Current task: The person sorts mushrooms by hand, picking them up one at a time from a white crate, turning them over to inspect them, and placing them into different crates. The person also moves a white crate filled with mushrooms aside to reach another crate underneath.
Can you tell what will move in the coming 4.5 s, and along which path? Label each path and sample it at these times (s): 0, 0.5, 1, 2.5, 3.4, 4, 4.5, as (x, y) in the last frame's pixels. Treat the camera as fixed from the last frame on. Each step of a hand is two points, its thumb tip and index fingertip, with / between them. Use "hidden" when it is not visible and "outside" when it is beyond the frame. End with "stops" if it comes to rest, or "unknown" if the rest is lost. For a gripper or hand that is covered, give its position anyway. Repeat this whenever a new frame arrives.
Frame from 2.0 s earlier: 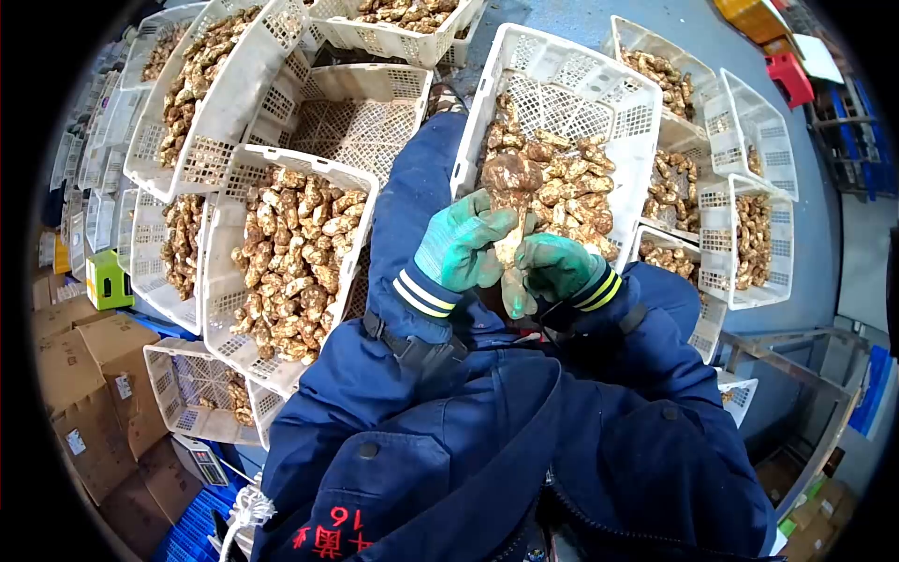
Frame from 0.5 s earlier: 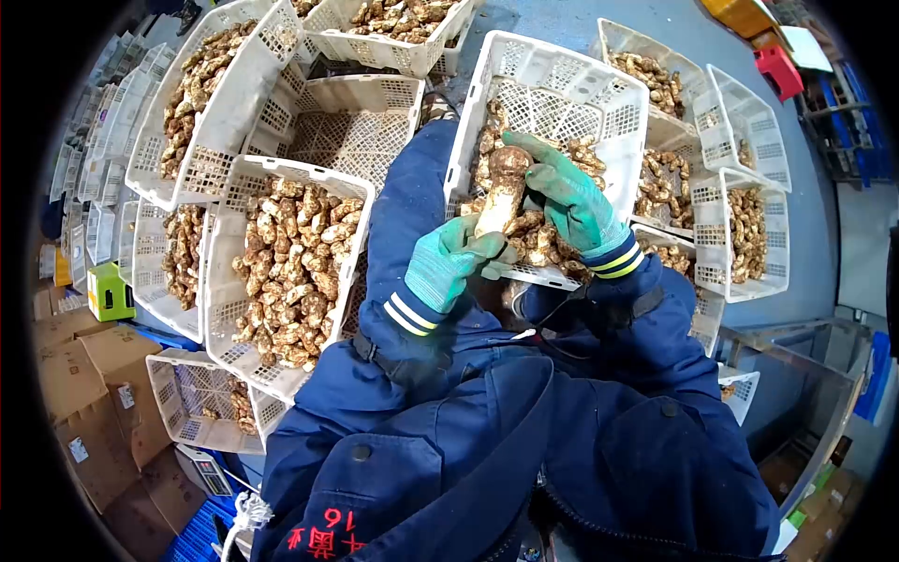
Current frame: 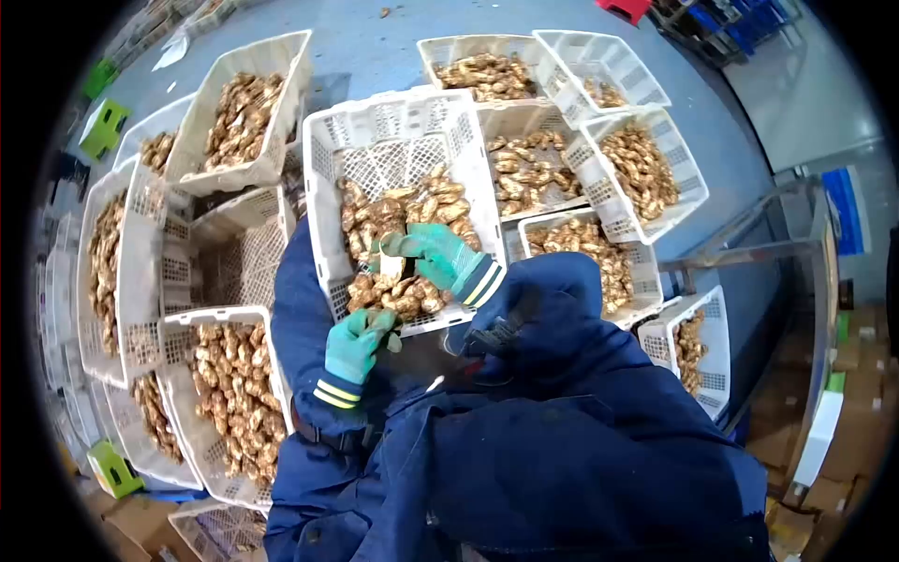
large brown-capped mushroom: (389, 259) (496, 207) (585, 104) hidden hidden hidden hidden
round-capped tan mushroom: hidden hidden hidden hidden (360, 274) (364, 257) (328, 301)
left hand: (382, 314)/(391, 311) (400, 306)/(408, 303) (392, 307)/(400, 307) (366, 294)/(384, 292) (382, 306)/(365, 300) (352, 285)/(355, 257) (338, 297)/(346, 277)
right hand: (409, 260)/(389, 250) (508, 187)/(495, 185) (588, 107)/(583, 105) (408, 234)/(397, 225) (375, 301)/(347, 288) (373, 280)/(377, 269) (437, 273)/(436, 258)

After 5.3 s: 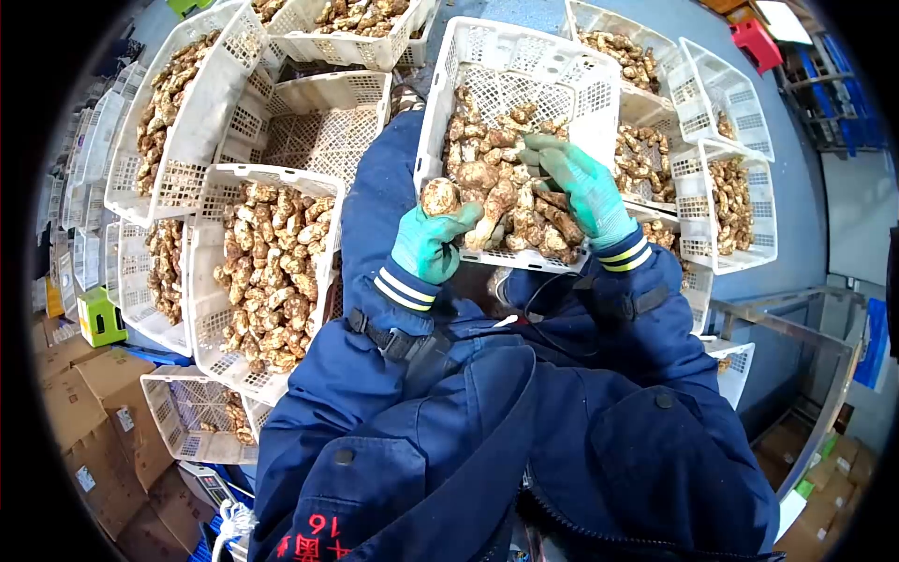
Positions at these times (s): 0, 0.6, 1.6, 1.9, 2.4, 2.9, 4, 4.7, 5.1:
round-capped tan mushroom: (440, 198) (201, 144) hidden hidden hidden hidden hidden hidden hidden
pale slender mushroom: hidden hidden (424, 197) (467, 217) (459, 222) (452, 224) (466, 222) (453, 209) (430, 208)
stout brown mushroom: hidden hidden (526, 209) (509, 230) (532, 246) (505, 226) (532, 256) (533, 244) (515, 213)
left hand: (465, 224)/(475, 206) (201, 125)/(219, 98) (441, 216)/(430, 188) (489, 237)/(470, 190) (437, 215)/(475, 216) (440, 225)/(464, 208) (433, 230)/(468, 234) (445, 226)/(445, 204) (436, 230)/(418, 192)
right hand: (549, 158)/(531, 148) (539, 224)/(547, 211) (530, 195)/(510, 170) (485, 186)/(468, 175) (497, 217)/(470, 170) (487, 224)/(467, 191) (479, 196)/(491, 206) (504, 192)/(482, 176) (531, 183)/(518, 173)

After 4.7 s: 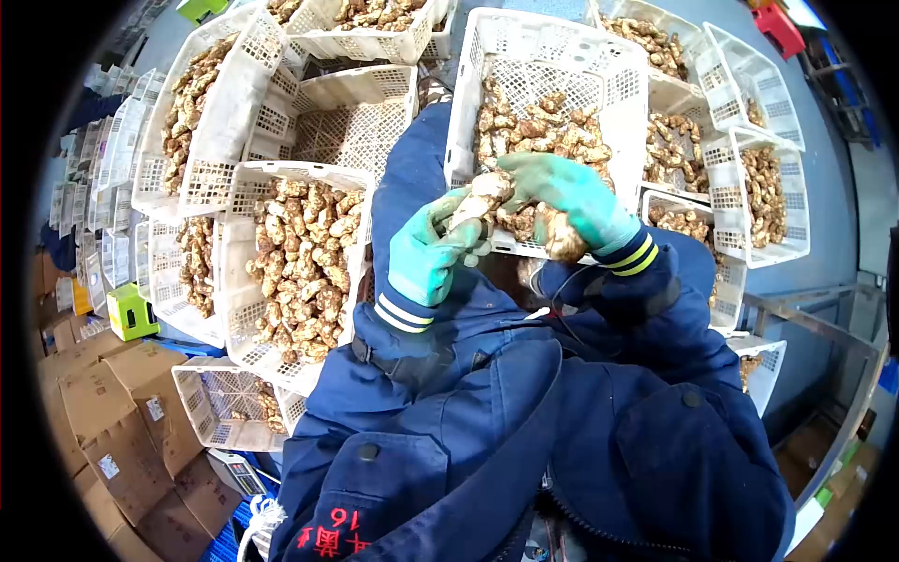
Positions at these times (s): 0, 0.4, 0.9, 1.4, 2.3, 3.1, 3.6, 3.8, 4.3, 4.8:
pale slender mushroom: (480, 200) (458, 200) (458, 197) (496, 199) hidden hidden hidden hidden hidden hidden
stout brown mushroom: (562, 235) (545, 203) hidden hidden hidden hidden hidden hidden hidden hidden
thick reddish-brown mushroom: hidden hidden hidden hidden hidden hidden (533, 174) (498, 195) (495, 181) (462, 171)
left hand: (473, 218)/(473, 195) (464, 221)/(445, 184) (426, 204)/(466, 192) (475, 219)/(497, 219) (526, 214)/(546, 219) (506, 205)/(528, 207) (485, 184)/(534, 191) (451, 176)/(483, 154) (444, 178)/(473, 164) (479, 188)/(496, 167)
right hand: (531, 182)/(509, 166) (560, 173)/(547, 163) (536, 194)/(540, 178) (497, 202)/(480, 173) (698, 92)/(683, 90) (570, 186)/(576, 177) (558, 174)/(541, 142) (556, 199)/(529, 166) (534, 211)/(518, 201) (503, 215)/(489, 213)

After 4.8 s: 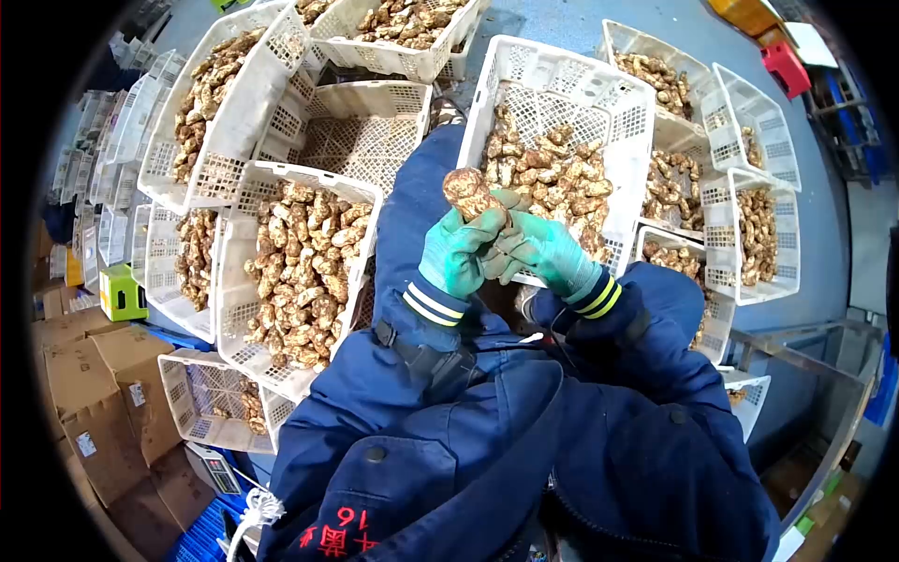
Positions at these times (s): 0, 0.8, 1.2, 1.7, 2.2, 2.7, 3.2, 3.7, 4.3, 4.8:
thick reddish-brown mushroom: (473, 198) (488, 206) (504, 224) (504, 233) (493, 228) hidden hidden hidden hidden hidden
pale-stemmed mushroom: hidden hidden hidden hidden hidden hidden hidden hidden (501, 247) (511, 277)
small brown-capped mushroom: hidden hidden hidden hidden hidden hidden hidden hidden (549, 178) (530, 203)
left hand: (489, 217)/(505, 197) (484, 198)/(474, 180) (438, 183)/(488, 185) (475, 201)/(508, 190) (496, 228)/(510, 215) (336, 127)/(386, 123) (499, 223)/(523, 231) (510, 220)/(513, 210) (500, 215)/(518, 220) (523, 236)/(536, 231)
right hand: (508, 244)/(495, 240) (492, 232)/(498, 197) (512, 246)/(507, 245) (512, 279)/(498, 265) (508, 266)/(501, 263) (601, 186)/(603, 171) (597, 194)/(598, 184) (558, 209)/(561, 201) (557, 181)/(557, 173) (557, 195)/(528, 165)

